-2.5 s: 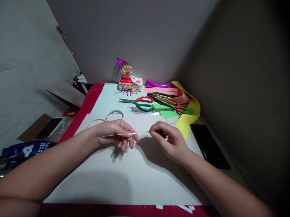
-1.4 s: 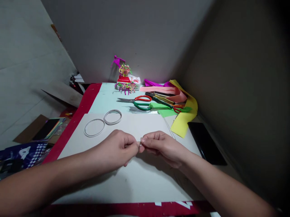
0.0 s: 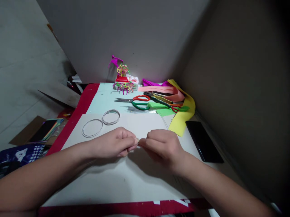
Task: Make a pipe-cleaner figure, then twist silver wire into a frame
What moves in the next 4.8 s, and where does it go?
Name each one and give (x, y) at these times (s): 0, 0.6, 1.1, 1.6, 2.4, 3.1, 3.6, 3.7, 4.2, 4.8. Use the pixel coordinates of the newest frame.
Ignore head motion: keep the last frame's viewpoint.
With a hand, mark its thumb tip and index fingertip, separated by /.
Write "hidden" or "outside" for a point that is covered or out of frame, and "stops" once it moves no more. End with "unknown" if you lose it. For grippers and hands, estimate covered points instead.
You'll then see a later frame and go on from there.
thin twisted silver wire: (138, 142) (139, 137) (138, 138) (137, 138) (137, 138) (136, 140) (134, 143) (134, 143) (133, 138) (134, 138)
left hand: (138, 142)/(129, 151) (138, 135)/(134, 147) (138, 139)/(132, 151) (134, 140)/(130, 151) (137, 137)/(134, 149) (137, 139)/(134, 150) (137, 143)/(131, 156) (136, 143)/(130, 156) (135, 137)/(135, 146) (134, 137)/(133, 147)
right hand: (144, 146)/(141, 150) (141, 136)/(136, 144) (140, 138)/(136, 140) (137, 139)/(135, 139) (139, 138)/(139, 140) (138, 141)/(137, 148) (135, 149)/(135, 152) (139, 150)/(135, 151) (135, 141)/(139, 151) (138, 140)/(133, 144)

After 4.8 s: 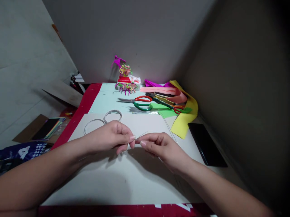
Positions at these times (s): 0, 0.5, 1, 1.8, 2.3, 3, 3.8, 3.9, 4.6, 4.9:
thin twisted silver wire: (136, 139) (138, 141) (141, 138) (141, 142) (140, 145) (138, 133) (140, 134) (140, 135) (140, 140) (141, 140)
left hand: (137, 138)/(135, 149) (139, 143)/(137, 150) (139, 136)/(139, 150) (139, 141)/(138, 155) (141, 142)/(136, 156) (133, 132)/(135, 136) (135, 134)/(132, 146) (136, 134)/(132, 147) (139, 138)/(132, 150) (140, 138)/(138, 149)
right hand: (141, 142)/(136, 146) (141, 143)/(136, 147) (144, 139)/(139, 135) (143, 141)/(142, 148) (143, 148)/(142, 150) (144, 137)/(135, 139) (147, 138)/(139, 130) (147, 137)/(139, 131) (144, 140)/(141, 139) (144, 139)/(143, 142)

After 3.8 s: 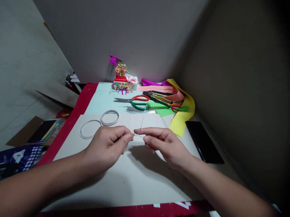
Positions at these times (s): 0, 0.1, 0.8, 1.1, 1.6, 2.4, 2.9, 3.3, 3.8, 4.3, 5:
thin twisted silver wire: (136, 135) (136, 136) (137, 141) (138, 141) (137, 137) (136, 143) (137, 138) (148, 146) (135, 158) stops
left hand: (132, 135)/(128, 148) (133, 135)/(128, 148) (135, 139)/(129, 152) (137, 139)/(135, 150) (134, 140)/(137, 148) (131, 147)/(131, 157) (139, 142)/(139, 150) (131, 133)/(135, 123) (134, 153)/(130, 162) (132, 154)/(127, 167) (135, 155)/(123, 168)
right hand: (144, 138)/(135, 131) (144, 138)/(136, 131) (141, 141)/(137, 140) (141, 139)/(140, 143) (143, 135)/(143, 138) (144, 136)/(147, 141) (141, 137)/(141, 141) (144, 139)/(146, 146) (140, 161)/(133, 162) (141, 161)/(133, 163) (136, 158)/(135, 163)

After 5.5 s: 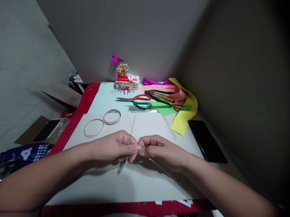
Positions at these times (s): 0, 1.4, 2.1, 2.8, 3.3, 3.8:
thin twisted silver wire: (140, 149) (137, 142) (142, 149) (140, 142) stops
left hand: (142, 151)/(132, 165) (138, 142)/(130, 153) (138, 148)/(132, 160) (141, 141)/(134, 154) (142, 140)/(136, 154) (142, 142)/(139, 150)
right hand: (140, 155)/(143, 156) (145, 152)/(141, 154) (141, 152)/(144, 151) (141, 146)/(145, 149) (148, 146)/(142, 149) (144, 146)/(145, 150)

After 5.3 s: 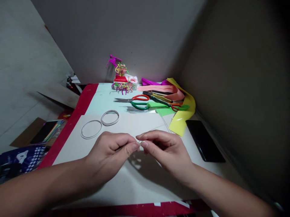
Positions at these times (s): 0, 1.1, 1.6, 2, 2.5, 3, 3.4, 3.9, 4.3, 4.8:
thin twisted silver wire: (140, 143) (139, 142) (137, 143) (137, 141) (137, 138) (138, 135) (137, 137) (138, 139) (138, 143) (139, 147)
left hand: (138, 143)/(138, 154) (136, 139)/(136, 143) (136, 141)/(133, 153) (138, 141)/(134, 153) (133, 136)/(133, 141) (137, 134)/(134, 142) (136, 134)/(130, 143) (136, 138)/(137, 143) (135, 142)/(138, 147) (135, 144)/(131, 155)
right hand: (141, 144)/(138, 141) (140, 144)/(143, 145) (138, 147)/(140, 150) (144, 149)/(141, 152) (141, 141)/(135, 142) (142, 139)/(138, 135) (143, 140)/(139, 137) (145, 138)/(140, 141) (145, 138)/(140, 149) (138, 156)/(142, 153)

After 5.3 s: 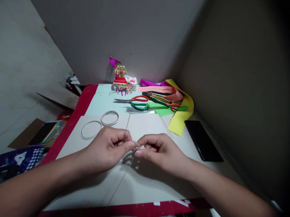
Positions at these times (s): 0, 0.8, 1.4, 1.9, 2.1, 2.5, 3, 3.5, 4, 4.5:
thin twisted silver wire: (135, 145) (134, 142) (132, 140) (133, 137) (134, 137) (134, 137) (136, 137) (134, 135) (134, 136) (135, 139)
left hand: (134, 143)/(130, 153) (134, 138)/(128, 148) (133, 135)/(131, 147) (133, 133)/(131, 147) (133, 133)/(132, 149) (134, 132)/(135, 147) (135, 134)/(136, 146) (129, 140)/(138, 142) (127, 140)/(135, 143) (133, 141)/(135, 144)
right hand: (134, 153)/(137, 155) (138, 147)/(139, 151) (138, 143)/(128, 146) (140, 138)/(131, 137) (141, 139)/(134, 133) (141, 138)/(137, 136) (144, 140)/(139, 138) (142, 135)/(140, 136) (142, 135)/(140, 137) (140, 138)/(139, 140)

